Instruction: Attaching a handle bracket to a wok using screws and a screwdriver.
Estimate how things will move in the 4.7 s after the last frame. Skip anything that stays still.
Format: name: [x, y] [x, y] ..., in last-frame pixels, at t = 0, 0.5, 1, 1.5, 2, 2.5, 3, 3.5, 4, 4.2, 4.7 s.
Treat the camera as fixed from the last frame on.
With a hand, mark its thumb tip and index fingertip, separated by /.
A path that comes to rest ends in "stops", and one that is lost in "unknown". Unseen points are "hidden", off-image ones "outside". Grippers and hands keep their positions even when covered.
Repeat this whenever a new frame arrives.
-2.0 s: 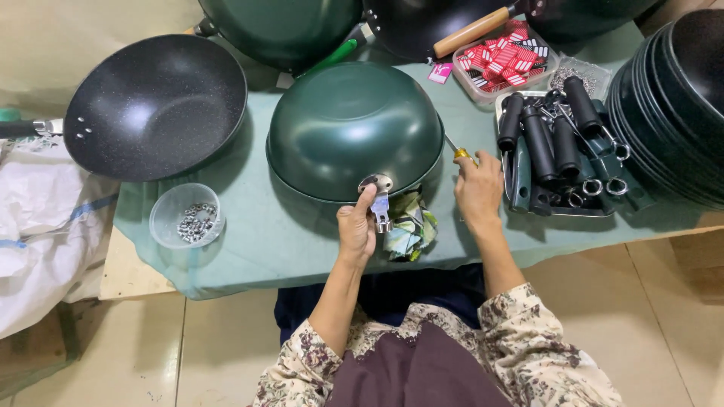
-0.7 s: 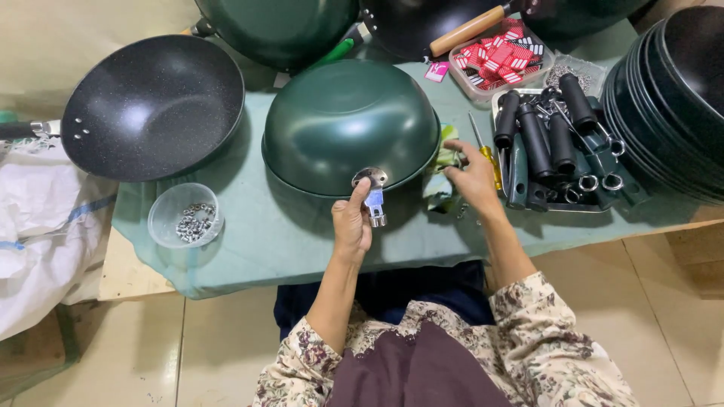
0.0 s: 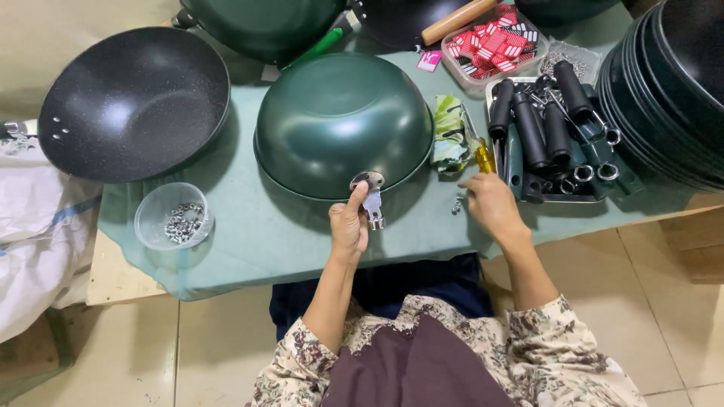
small silver nut: hidden hidden [404, 194] [369, 188] [368, 188] [368, 187] hidden hidden hidden hidden hidden
small silver screw: hidden hidden hidden [476, 218] [476, 218] [476, 218] [476, 218] [476, 218] [448, 204] [438, 199] [407, 184]
right hand: [467, 190]/[459, 190] [464, 197]/[463, 195] [407, 196]/[406, 191] [373, 191]/[376, 187] [370, 187]/[376, 184] [370, 190]/[376, 185] [477, 200]/[476, 194] [489, 213]/[486, 206] [474, 207]/[479, 204] [476, 209]/[480, 208] [411, 189]/[408, 184]

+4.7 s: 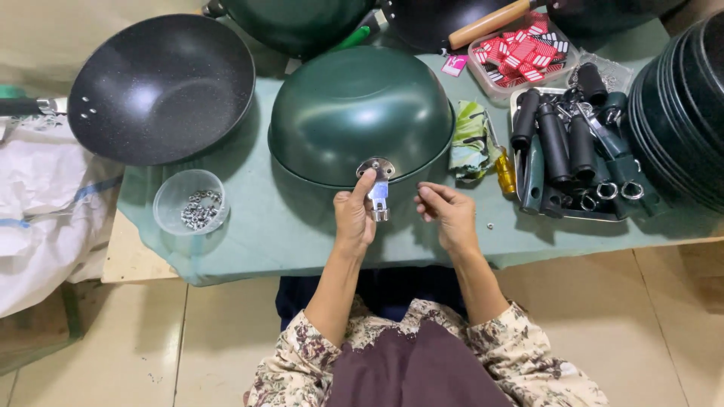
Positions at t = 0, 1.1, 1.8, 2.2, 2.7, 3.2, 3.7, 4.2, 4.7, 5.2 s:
right hand: [424, 190]/[422, 185] [383, 173]/[378, 159] [418, 196]/[414, 191] [403, 186]/[383, 172] [400, 188]/[384, 172] [398, 185]/[398, 180] [379, 161]/[376, 150] [398, 165]/[395, 154] [434, 184]/[432, 173] [445, 196]/[444, 184]

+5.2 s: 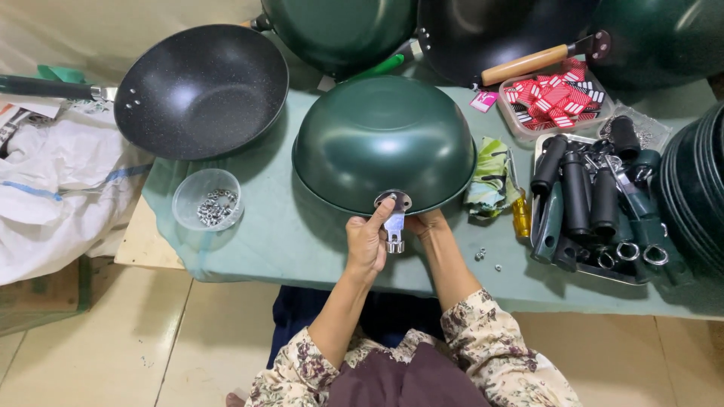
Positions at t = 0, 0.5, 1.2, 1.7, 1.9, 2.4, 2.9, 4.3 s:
left hand: [393, 202]/[390, 198] [395, 200]/[388, 195] [392, 204]/[391, 203] [401, 205]/[402, 207] [402, 202]/[403, 205] [395, 206]/[399, 211] [394, 199]/[400, 205] [396, 198]/[399, 200]
right hand: [464, 228]/[465, 216] [465, 228]/[467, 217] [415, 192]/[420, 181] [453, 216]/[445, 206] [411, 204]/[400, 199] [400, 199]/[399, 194] [444, 217]/[440, 220] [413, 195]/[407, 182]

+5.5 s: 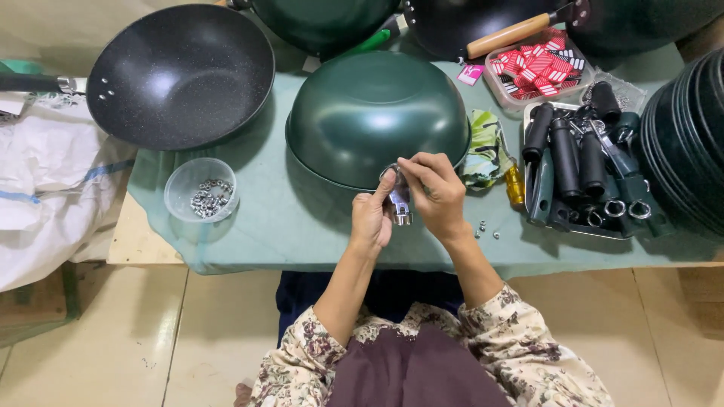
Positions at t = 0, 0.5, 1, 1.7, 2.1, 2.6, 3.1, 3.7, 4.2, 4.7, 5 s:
right hand: [404, 165]/[401, 160] [401, 170]/[396, 167] [393, 172]/[392, 165] [417, 178]/[404, 174] [430, 223]/[427, 211] [436, 199]/[429, 191] [397, 168]/[392, 162] [393, 166]/[388, 162] [394, 165]/[393, 162] [397, 166]/[398, 163] [396, 164]/[392, 162]

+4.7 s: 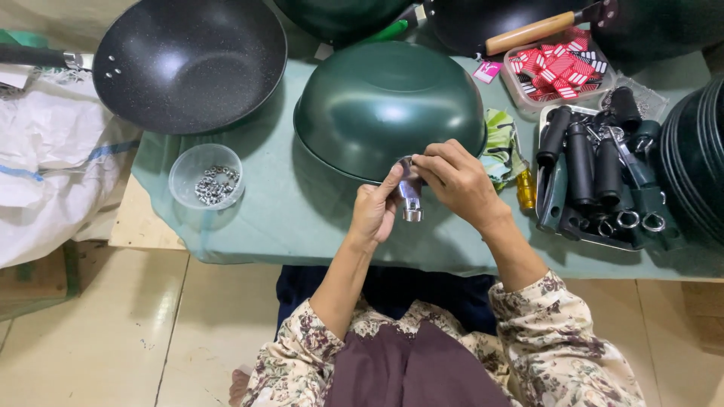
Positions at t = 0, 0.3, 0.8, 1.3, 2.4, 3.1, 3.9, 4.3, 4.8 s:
small silver fastener: [507, 239] [507, 239] [507, 239] [507, 239] [507, 239] [507, 239] [507, 239] [486, 222] [461, 202]
right hand: [414, 162]/[415, 159] [413, 160]/[409, 158] [408, 164]/[418, 160] [411, 167]/[417, 159] [443, 169]/[418, 163] [440, 166]/[416, 166] [416, 165]/[419, 162] [505, 212]/[503, 206] [520, 234]/[520, 229]

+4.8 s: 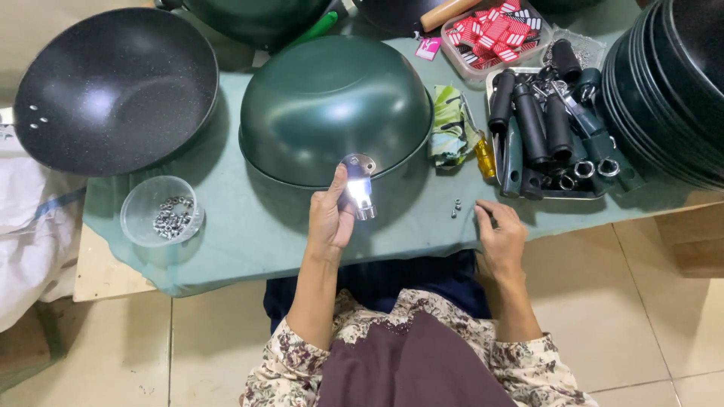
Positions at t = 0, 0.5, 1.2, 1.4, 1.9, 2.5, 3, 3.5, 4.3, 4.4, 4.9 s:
small silver fastener: [412, 189] [386, 175] hidden hidden hidden hidden hidden hidden hidden hidden hidden
small silver nut: [458, 203] [458, 203] [458, 203] [458, 203] [458, 203] [458, 203] [436, 189] [408, 171] [371, 170] stops
right hand: [477, 208]/[476, 203] [390, 180]/[388, 171] [363, 169]/[370, 143] [366, 169]/[372, 145] [381, 194]/[385, 154] [473, 203]/[463, 194] [466, 197]/[464, 195] [411, 172]/[412, 165] [374, 167]/[375, 163] stops

